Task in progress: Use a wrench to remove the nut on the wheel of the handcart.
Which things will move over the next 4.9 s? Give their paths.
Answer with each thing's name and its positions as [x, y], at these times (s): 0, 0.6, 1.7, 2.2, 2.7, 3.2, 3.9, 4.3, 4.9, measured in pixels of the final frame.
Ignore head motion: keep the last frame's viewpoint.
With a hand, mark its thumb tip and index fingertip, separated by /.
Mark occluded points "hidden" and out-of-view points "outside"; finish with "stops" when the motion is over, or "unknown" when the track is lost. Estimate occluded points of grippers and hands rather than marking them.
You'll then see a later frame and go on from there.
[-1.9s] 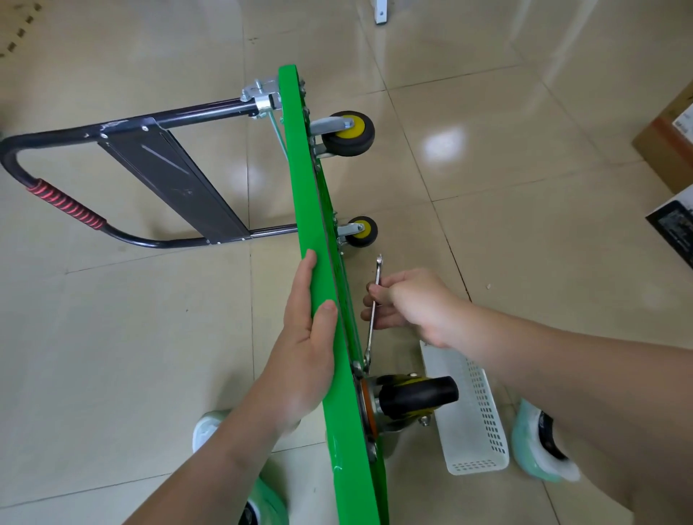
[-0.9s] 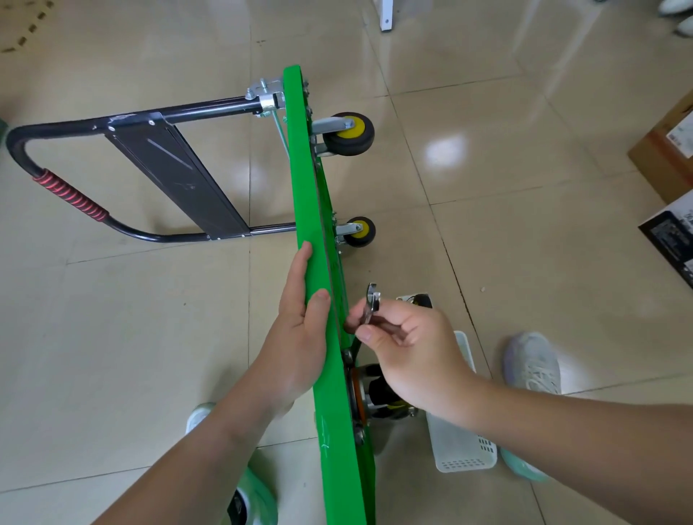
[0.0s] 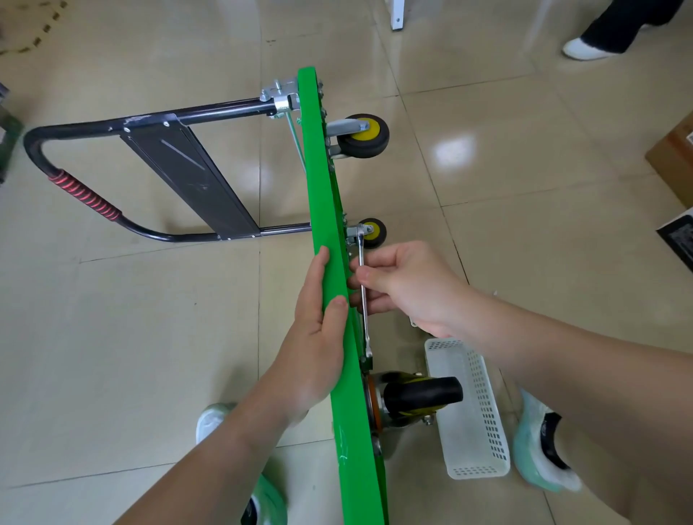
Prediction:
silver metal wrench: [364, 297] [366, 293] [376, 292] [370, 299] [407, 315] [378, 291] [369, 301] [369, 293] [383, 315]
right hand: [356, 274]/[347, 270] [358, 278]/[352, 267] [368, 267]/[364, 264] [362, 292]/[352, 280] [400, 310]/[394, 292] [372, 266]/[368, 261] [359, 276]/[361, 274] [362, 271]/[354, 264] [376, 322]/[367, 307]

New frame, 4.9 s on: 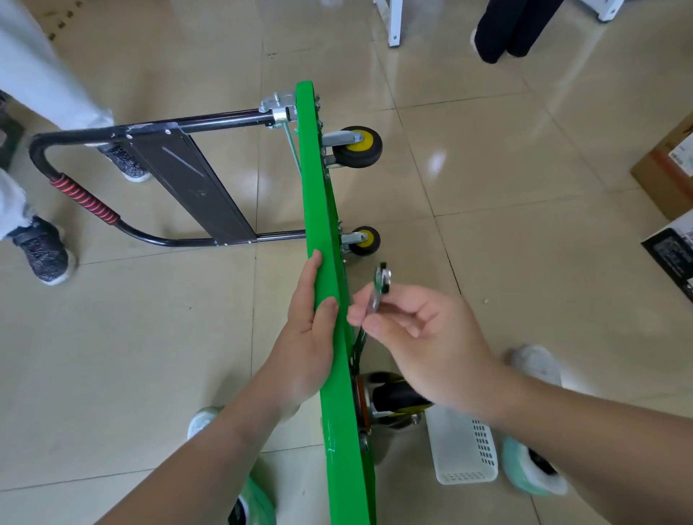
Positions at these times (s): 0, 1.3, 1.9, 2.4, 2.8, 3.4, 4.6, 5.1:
silver metal wrench: [369, 314] [356, 312] [355, 314] [381, 309] [376, 306] [355, 314] [376, 304] [358, 312]
right hand: [362, 321]/[353, 306] [352, 291]/[349, 295] [348, 299]/[339, 298] [379, 307]/[372, 289] [372, 285]/[368, 287] [348, 295]/[340, 295] [373, 283]/[368, 283] [354, 294]/[346, 292]

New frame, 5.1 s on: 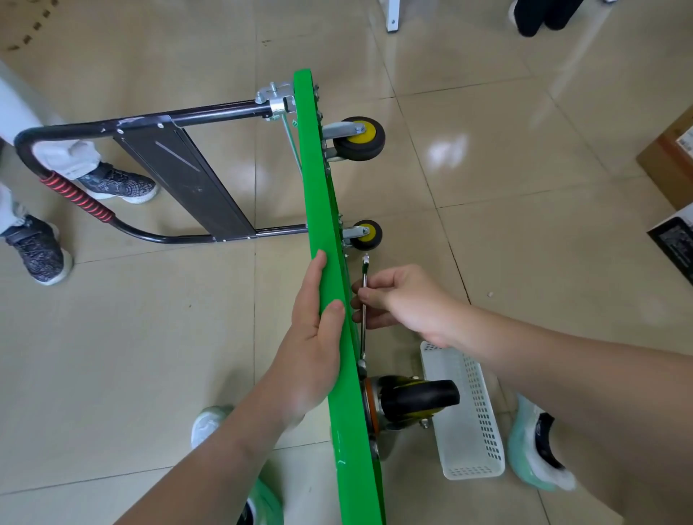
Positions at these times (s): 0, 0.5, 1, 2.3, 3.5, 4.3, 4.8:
silver metal wrench: [364, 313] [387, 368] [392, 304] [400, 346] [375, 318] [400, 321] [363, 313]
right hand: [359, 294]/[351, 291] [390, 367]/[375, 355] [391, 289]/[385, 277] [402, 350]/[391, 333] [372, 310]/[363, 304] [399, 313]/[392, 301] [359, 289]/[351, 288]

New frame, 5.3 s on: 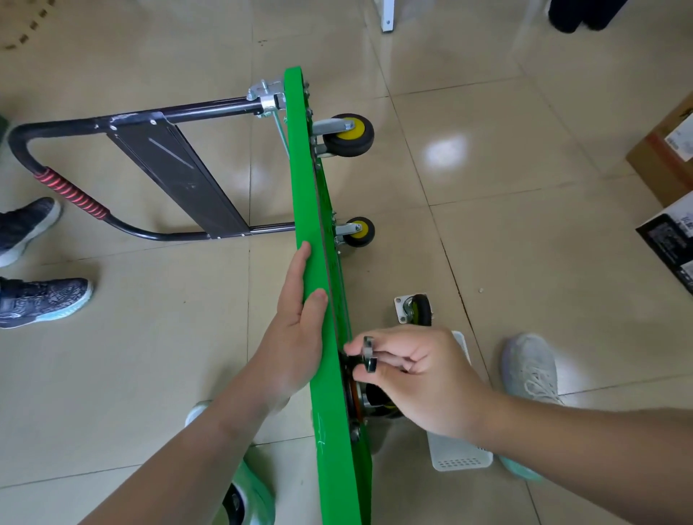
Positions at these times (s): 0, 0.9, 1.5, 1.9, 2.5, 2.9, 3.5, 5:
silver metal wrench: [364, 356] [377, 305] [349, 304] [366, 356] [383, 304] [358, 305] [348, 303] [355, 304]
right hand: [360, 367]/[347, 351] [377, 290]/[371, 278] [342, 282]/[335, 277] [364, 359]/[348, 344] [382, 291]/[374, 280] [353, 280]/[347, 279] [342, 284]/[331, 279] [348, 280]/[345, 284]

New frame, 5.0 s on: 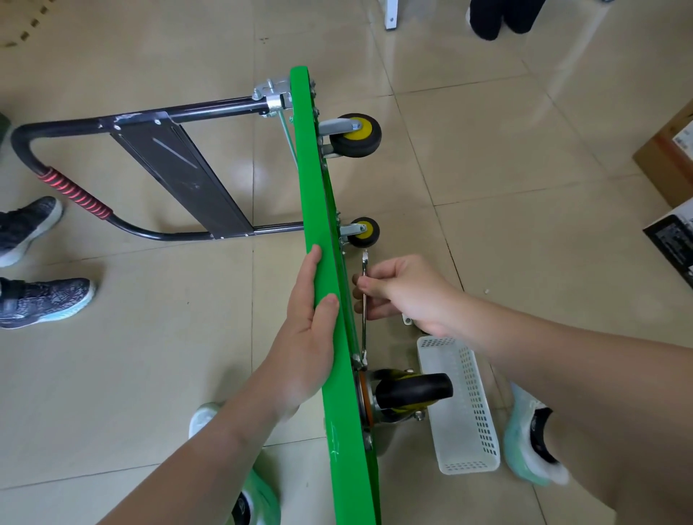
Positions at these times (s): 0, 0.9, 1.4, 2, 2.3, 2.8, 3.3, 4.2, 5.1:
silver metal wrench: [365, 308] [382, 352] [395, 328] [365, 307] [354, 307] [378, 354] [385, 348] [380, 296] [382, 373]
left hand: [326, 292]/[317, 241] [325, 291]/[318, 242] [326, 292]/[319, 241] [326, 292]/[318, 241] [327, 293]/[318, 241] [327, 291]/[318, 242] [326, 291]/[318, 241] [326, 292]/[318, 243] [332, 385]/[322, 336]
right hand: [358, 283]/[355, 288] [377, 360]/[363, 348] [399, 326]/[388, 315] [358, 280]/[353, 283] [347, 282]/[338, 284] [378, 357]/[361, 355] [386, 351]/[376, 338] [374, 266]/[369, 269] [366, 333]/[361, 344]

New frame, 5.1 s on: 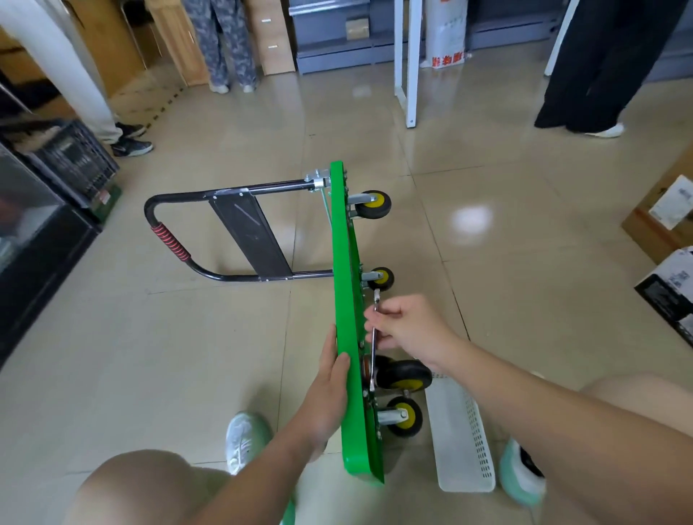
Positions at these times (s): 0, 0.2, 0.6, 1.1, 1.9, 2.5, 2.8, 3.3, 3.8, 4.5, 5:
silver metal wrench: [375, 339] [369, 336] [364, 342] [360, 343] [364, 359] [371, 363] [373, 366] [375, 389] [378, 402] [366, 352] [363, 351]
right hand: [366, 314]/[363, 319] [361, 312]/[357, 316] [354, 325]/[349, 324] [350, 327]/[344, 328] [348, 365]/[340, 364] [356, 372]/[349, 369] [358, 371]/[351, 377] [359, 399]/[351, 398] [364, 407]/[348, 404] [353, 343]/[351, 349] [352, 339]/[346, 341]

